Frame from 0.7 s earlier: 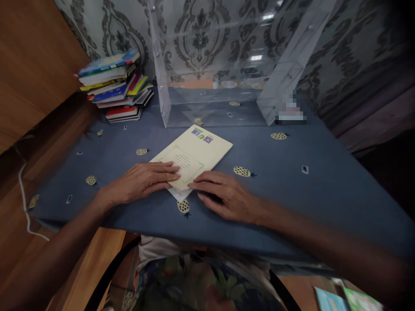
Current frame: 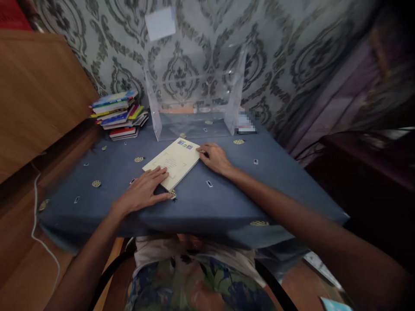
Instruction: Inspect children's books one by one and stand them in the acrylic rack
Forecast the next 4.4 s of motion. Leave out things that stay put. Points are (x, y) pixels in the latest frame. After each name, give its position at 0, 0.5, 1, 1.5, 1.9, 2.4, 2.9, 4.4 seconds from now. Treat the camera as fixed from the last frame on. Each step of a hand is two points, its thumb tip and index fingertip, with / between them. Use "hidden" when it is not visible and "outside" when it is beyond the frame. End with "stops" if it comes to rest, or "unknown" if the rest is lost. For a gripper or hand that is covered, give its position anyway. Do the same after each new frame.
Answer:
cream and green children's book: (172, 162) (173, 163) (169, 151) (168, 149) (169, 148) (169, 145) (169, 148) (186, 166)
left hand: (172, 194)/(171, 175) (170, 182)/(163, 177) (163, 166)/(161, 154) (175, 165)/(173, 154) (175, 163)/(173, 153) (172, 156)/(173, 154) (170, 153)/(172, 154) (166, 172)/(160, 174)
right hand: (201, 153)/(196, 151) (202, 156)/(198, 157) (195, 168)/(189, 162) (197, 165)/(190, 160) (197, 165)/(191, 160) (200, 159)/(191, 152) (202, 151)/(196, 143) (209, 154)/(202, 149)

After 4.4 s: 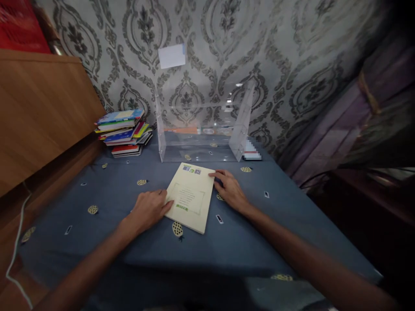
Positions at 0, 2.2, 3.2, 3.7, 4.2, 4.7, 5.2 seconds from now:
cream and green children's book: (191, 194) hidden (183, 191) (182, 190) (177, 193) (174, 187) (173, 186)
right hand: (215, 182)/(207, 175) (222, 177)/(215, 168) (226, 175)/(216, 166) (215, 183)/(208, 180) (198, 180)/(192, 176) (190, 174)/(184, 168) (190, 179)/(186, 171)

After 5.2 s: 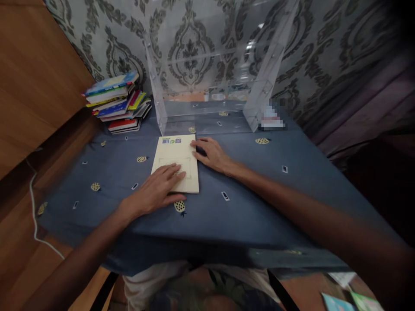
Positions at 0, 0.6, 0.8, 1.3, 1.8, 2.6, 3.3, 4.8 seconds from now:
cream and green children's book: (175, 162) (175, 162) (176, 164) (175, 163) (174, 163) (190, 216) (182, 144) (174, 168)
left hand: (184, 194)/(186, 174) (184, 189)/(186, 185) (184, 189)/(186, 185) (185, 186)/(188, 180) (170, 170)/(166, 154) (161, 247)/(181, 227) (159, 153)/(161, 144) (200, 159)/(191, 158)
right hand: (194, 154)/(190, 146) (200, 180)/(191, 178) (202, 181)/(192, 181) (197, 193)/(192, 194) (195, 209)/(185, 178) (234, 255)/(207, 245) (206, 155)/(202, 159) (220, 136)/(214, 135)

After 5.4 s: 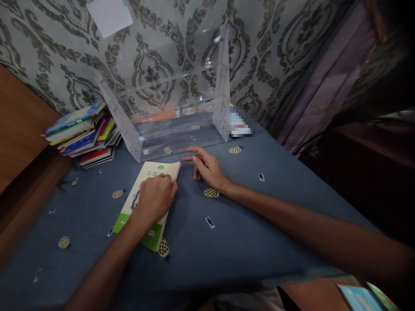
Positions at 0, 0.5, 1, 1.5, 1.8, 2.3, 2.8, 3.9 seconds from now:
cream and green children's book: (149, 200) (150, 200) (154, 197) (149, 199) (148, 202) (150, 204) (151, 206) (169, 160)
left hand: (173, 179)/(168, 187) (172, 179)/(168, 188) (168, 206)/(168, 196) (153, 244)/(164, 224) (150, 241)/(162, 227) (143, 202)/(143, 190) (139, 196)/(141, 190) (151, 156)/(145, 154)
right hand: (191, 157)/(184, 151) (189, 160)/(181, 154) (182, 172)/(179, 169) (179, 177)/(174, 171) (175, 201)/(169, 198) (165, 235)/(161, 222) (172, 215)/(168, 189) (186, 161)/(185, 160)

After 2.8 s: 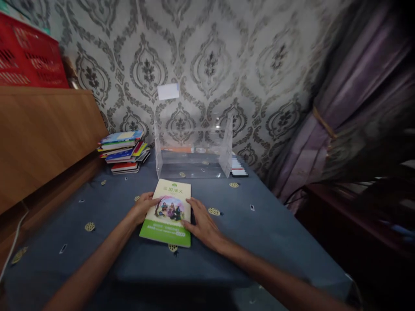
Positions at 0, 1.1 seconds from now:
cream and green children's book: (169, 209) (190, 178)
left hand: (165, 197)/(163, 196) (178, 172)/(174, 170)
right hand: (184, 220)/(183, 200) (201, 181)/(200, 181)

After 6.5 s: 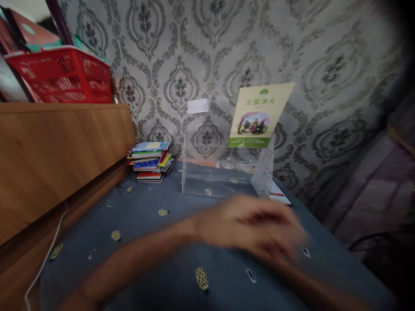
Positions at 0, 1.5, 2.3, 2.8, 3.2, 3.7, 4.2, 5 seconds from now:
light blue book with cream text panel: (150, 146) (144, 177) (216, 246) (216, 236) (213, 236) (211, 235) (212, 238) (204, 236)
left hand: (251, 198)/(247, 206) (138, 198)/(145, 187) (191, 279)/(208, 272) (182, 256)/(202, 244) (191, 220)/(193, 210) (192, 217)/(195, 208) (193, 218)/(195, 208) (191, 213)/(194, 207)
right hand: (215, 214)/(207, 215) (211, 214)/(209, 215) (226, 214)/(222, 212) (231, 218)/(225, 216) (222, 218)/(214, 214) (209, 215)/(202, 202) (217, 215)/(210, 205) (216, 214)/(212, 206)

